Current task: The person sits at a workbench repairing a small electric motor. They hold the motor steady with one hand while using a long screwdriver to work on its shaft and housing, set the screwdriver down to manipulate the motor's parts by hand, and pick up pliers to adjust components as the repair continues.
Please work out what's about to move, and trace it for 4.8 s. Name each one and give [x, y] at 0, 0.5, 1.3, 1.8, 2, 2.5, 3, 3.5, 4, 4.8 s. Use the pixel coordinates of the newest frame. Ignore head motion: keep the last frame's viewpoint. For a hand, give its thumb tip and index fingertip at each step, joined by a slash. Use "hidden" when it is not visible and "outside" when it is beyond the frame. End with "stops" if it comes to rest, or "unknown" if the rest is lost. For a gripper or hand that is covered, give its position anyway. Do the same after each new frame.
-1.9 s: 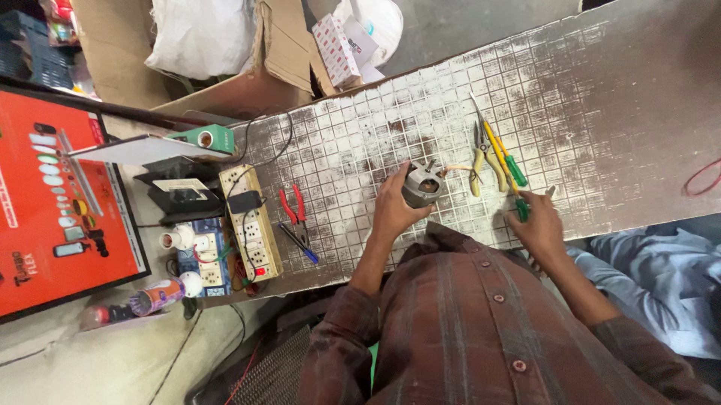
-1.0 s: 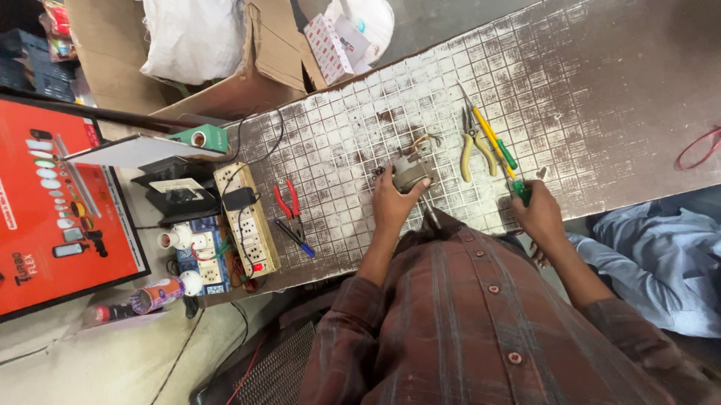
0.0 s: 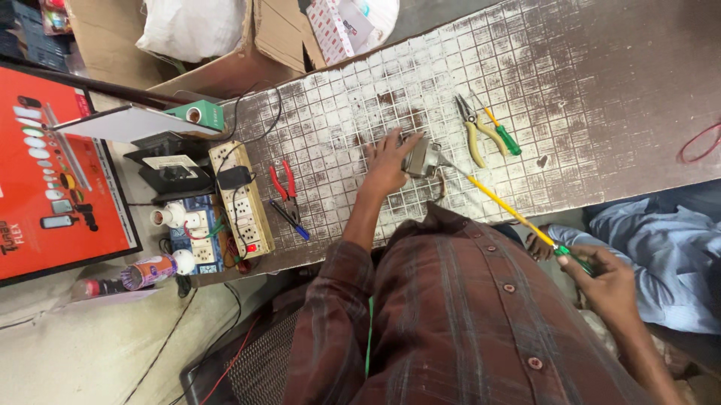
long yellow screwdriver with green handle: [505, 207] [494, 229] [487, 228] [486, 228] [490, 228] [482, 222] [484, 225] [481, 228] stops
left hand: [406, 180]/[420, 133] [432, 185]/[431, 129] [428, 186]/[431, 136] [428, 184]/[421, 121] [429, 182]/[396, 129] [444, 176]/[407, 133] [444, 170]/[406, 140] stops
right hand: [563, 260]/[570, 251] [550, 276]/[550, 264] [545, 272]/[536, 271] [544, 269]/[534, 269] [546, 266]/[536, 270] [538, 257]/[525, 259] [532, 270]/[522, 260] [532, 276]/[528, 256] [529, 281]/[528, 256] [522, 269]/[516, 251]

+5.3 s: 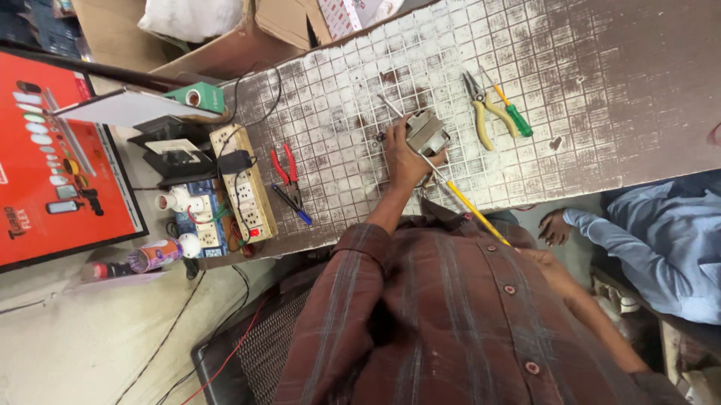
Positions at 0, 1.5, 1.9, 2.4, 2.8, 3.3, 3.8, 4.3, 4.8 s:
long yellow screwdriver with green handle: [480, 217] [498, 206] [495, 212] [501, 209] [500, 206] [502, 205] [495, 210] [497, 202] [492, 210]
right hand: [512, 253]/[499, 251] [539, 246]/[545, 233] [529, 244]/[528, 239] [531, 233]/[529, 231] [518, 224]/[517, 220] [519, 223]/[527, 215] [498, 220]/[498, 215] [496, 207]/[496, 205] [490, 211]/[480, 212]

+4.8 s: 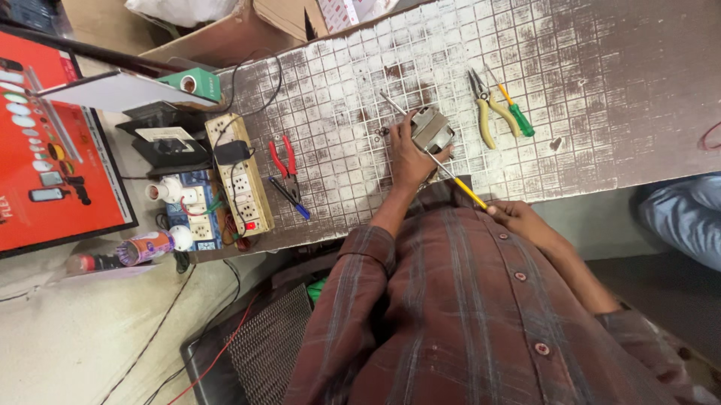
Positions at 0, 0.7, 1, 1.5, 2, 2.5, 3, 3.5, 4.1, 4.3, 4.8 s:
small grey electric motor: [431, 130] [427, 131] [427, 131] [427, 131] [427, 131] [427, 131] [427, 131] [427, 131] [418, 124] [422, 144] [432, 149]
long yellow screwdriver with green handle: [487, 208] [557, 187] [562, 131] [565, 124] [589, 109] [639, 130] [585, 145] [545, 157] [489, 184] [479, 192] [485, 197]
left hand: [451, 149]/[413, 110] [400, 169]/[387, 157] [433, 223]/[429, 222] [398, 273]/[394, 271] [357, 192]/[346, 193] [353, 206]/[340, 208] [345, 195]/[340, 207] [390, 104]/[380, 85] [416, 84]/[424, 69] [412, 103]/[426, 86] [424, 115]/[440, 98]
right hand: [484, 209]/[474, 210] [550, 183]/[545, 172] [552, 133]/[561, 117] [553, 160]/[583, 138] [573, 144]/[582, 139] [602, 157]/[610, 157] [580, 162]/[583, 155] [523, 226]/[542, 207] [498, 242]/[510, 236] [490, 253]/[505, 245] [503, 259]/[515, 250]

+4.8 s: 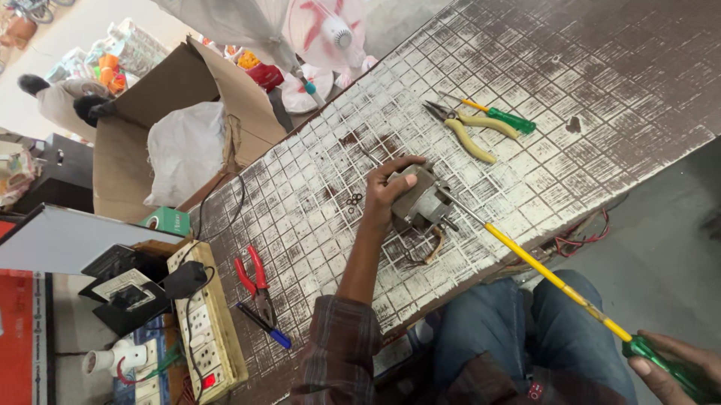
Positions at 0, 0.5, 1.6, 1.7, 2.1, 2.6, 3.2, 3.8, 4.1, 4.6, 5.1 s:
long yellow screwdriver with green handle: [552, 277] [559, 273] [572, 270] [572, 271] [574, 272] [575, 271] [593, 266] [601, 241] [584, 238] [590, 240] [596, 244]
left hand: [409, 183]/[421, 163] [413, 181]/[424, 161] [418, 178]/[429, 158] [419, 176]/[429, 158] [420, 177]/[429, 158] [422, 176]/[431, 157] [428, 178]/[438, 159] [425, 175]/[435, 158] [424, 170]/[432, 154] [427, 171]/[436, 154] [432, 169]/[441, 152]
right hand: [638, 362]/[647, 341] [640, 357]/[654, 342] [647, 364]/[659, 348] [647, 364]/[658, 348] [646, 370]/[652, 355] [655, 369]/[660, 357] [677, 345]/[672, 348] [716, 314]/[715, 296] [679, 308]/[689, 288] [679, 310]/[693, 280] [706, 309]/[699, 296]

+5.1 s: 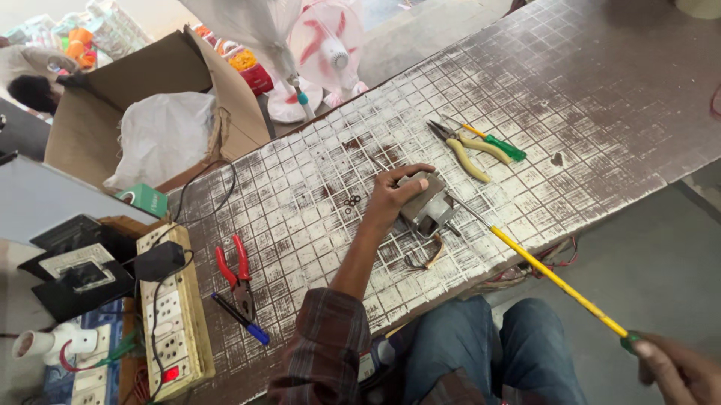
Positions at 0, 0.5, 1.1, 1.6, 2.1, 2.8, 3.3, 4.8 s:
small grey electric motor: [425, 202] [429, 204] [434, 203] [435, 206] [436, 206] [436, 208] [440, 208] [446, 207]
long yellow screwdriver with green handle: [554, 278] [561, 280] [567, 275] [562, 280] [562, 280] [568, 279] [562, 266] [543, 163]
left hand: [422, 186]/[432, 172] [429, 188]/[435, 172] [432, 187]/[440, 172] [433, 189]/[441, 175] [434, 190]/[442, 176] [435, 191]/[443, 176] [436, 190]/[444, 175] [443, 189]/[444, 174]
right hand: [643, 343]/[637, 332] [637, 354]/[648, 340] [606, 334]/[631, 313] [607, 337]/[618, 316] [596, 323]/[609, 314] [574, 299]/[596, 287] [570, 280]/[576, 273] [474, 197]/[478, 201]

